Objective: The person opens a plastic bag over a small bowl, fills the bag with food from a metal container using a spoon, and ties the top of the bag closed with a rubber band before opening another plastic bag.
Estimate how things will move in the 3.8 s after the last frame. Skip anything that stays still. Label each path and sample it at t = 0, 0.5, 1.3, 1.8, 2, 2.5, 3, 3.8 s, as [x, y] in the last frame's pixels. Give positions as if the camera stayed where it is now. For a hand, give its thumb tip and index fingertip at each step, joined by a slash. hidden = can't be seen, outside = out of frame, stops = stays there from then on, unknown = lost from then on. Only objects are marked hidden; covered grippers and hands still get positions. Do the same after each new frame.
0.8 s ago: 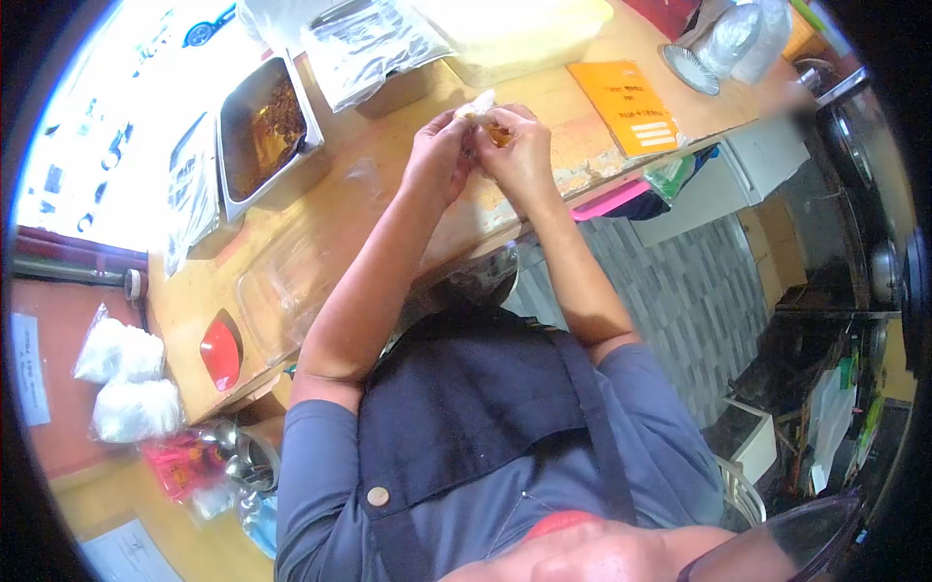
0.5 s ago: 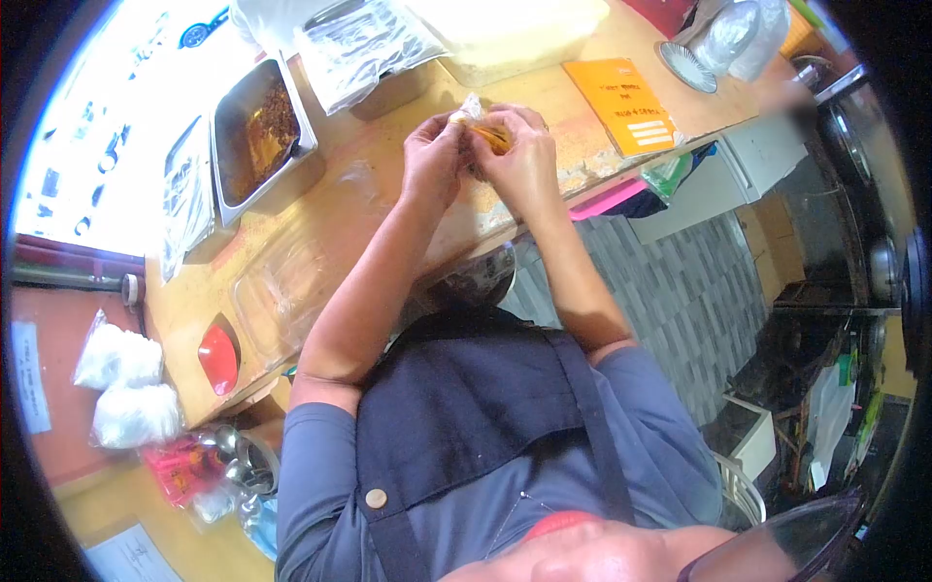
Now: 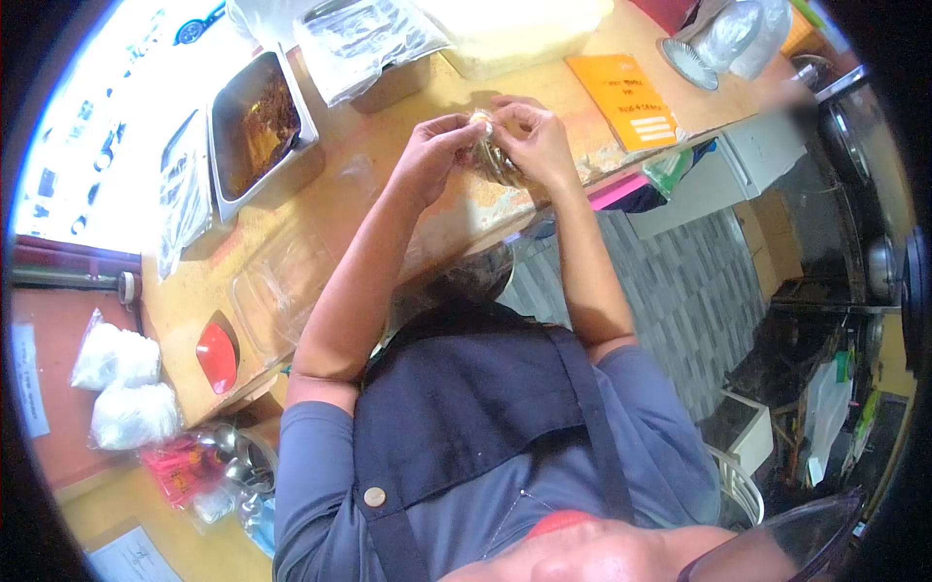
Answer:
small plastic bag of brown food: [497, 154] [468, 137] [488, 142] stops
empty translucent plastic bag: hidden hidden hidden hidden hidden [424, 56] [313, 286] [406, 257]
left hand: [482, 120]/[488, 129] [483, 128]/[478, 129] [411, 148]/[420, 114] [352, 190]/[353, 162] [354, 185]/[356, 159] [286, 166]/[306, 118] [305, 274]/[270, 210] [350, 218]/[357, 198]
right hand: [497, 127]/[496, 124] [491, 113]/[495, 115] [718, 26]/[736, 38] [725, 33]/[733, 44] [743, 25]/[749, 36] [486, 128]/[472, 113] [332, 259]/[337, 234] [436, 193]/[458, 183]

